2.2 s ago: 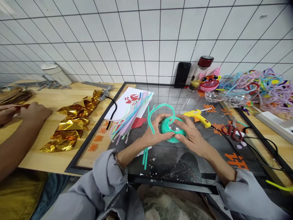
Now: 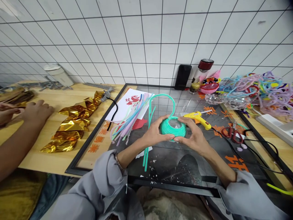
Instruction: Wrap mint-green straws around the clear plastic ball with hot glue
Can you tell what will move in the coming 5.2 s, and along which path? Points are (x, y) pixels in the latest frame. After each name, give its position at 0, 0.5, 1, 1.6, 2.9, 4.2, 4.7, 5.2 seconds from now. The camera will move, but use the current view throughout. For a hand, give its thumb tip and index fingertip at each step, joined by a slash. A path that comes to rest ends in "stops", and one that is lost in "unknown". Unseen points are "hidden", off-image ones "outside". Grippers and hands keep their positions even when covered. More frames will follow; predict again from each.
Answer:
yellow hot glue gun: (197, 118) (197, 118) (196, 117) (205, 111) (198, 113) stops
right hand: (173, 140)/(176, 120) (201, 114)/(202, 107) (194, 120)/(199, 119) (201, 117)/(208, 112) (196, 119)/(202, 117) (198, 120)/(204, 117) stops

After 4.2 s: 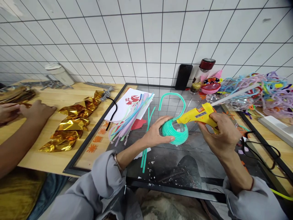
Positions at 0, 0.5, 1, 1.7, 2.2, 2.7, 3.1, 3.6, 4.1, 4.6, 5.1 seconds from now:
left hand: (175, 140)/(173, 118) (175, 140)/(173, 118) (175, 140)/(173, 118) (174, 140)/(172, 117) (174, 139)/(173, 120) (176, 141)/(175, 121) (176, 143)/(173, 121) (176, 143)/(174, 122) (176, 143)/(175, 123) (175, 143)/(176, 125) (175, 143)/(175, 125)
right hand: (199, 121)/(204, 118) (199, 121)/(205, 118) (199, 121)/(205, 116) (196, 119)/(201, 121) (190, 113)/(191, 106) (185, 124)/(183, 127) (182, 129)/(181, 133) (181, 131)/(178, 133) (180, 132)/(178, 134) (179, 131)/(177, 134) (179, 130)/(178, 130)

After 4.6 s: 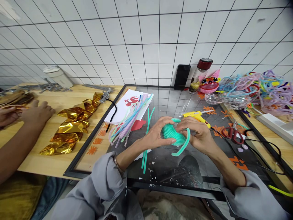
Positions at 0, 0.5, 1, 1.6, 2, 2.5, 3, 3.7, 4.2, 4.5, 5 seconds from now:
left hand: (176, 143)/(175, 125) (175, 143)/(175, 125) (175, 144)/(175, 126) (175, 143)/(175, 125) (171, 132)/(174, 126) (171, 134)/(175, 126) (172, 135)/(176, 127) (172, 135)/(172, 129) (172, 135)/(174, 125) (173, 137)/(174, 124) (178, 148)/(177, 126)

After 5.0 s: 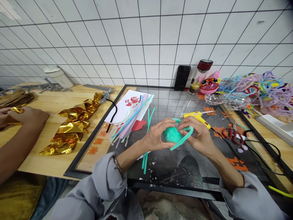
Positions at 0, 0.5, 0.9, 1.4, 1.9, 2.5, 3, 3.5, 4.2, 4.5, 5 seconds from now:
left hand: (179, 149)/(177, 127) (177, 150)/(176, 124) (173, 146)/(173, 121) (174, 147)/(173, 122) (170, 141)/(171, 120) (166, 140)/(172, 122) stops
right hand: (180, 130)/(178, 131) (181, 131)/(181, 124) (192, 119)/(202, 118) (197, 117)/(202, 116) (198, 118)/(202, 113) (196, 120)/(199, 115) (197, 120)/(199, 115) stops

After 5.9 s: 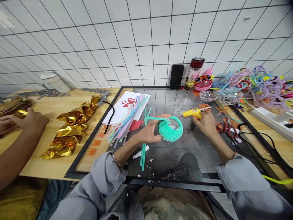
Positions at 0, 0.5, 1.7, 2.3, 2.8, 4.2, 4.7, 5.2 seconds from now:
right hand: (193, 117)/(197, 117) (168, 124)/(164, 122) (179, 130)/(173, 129) (176, 132)/(173, 131) stops

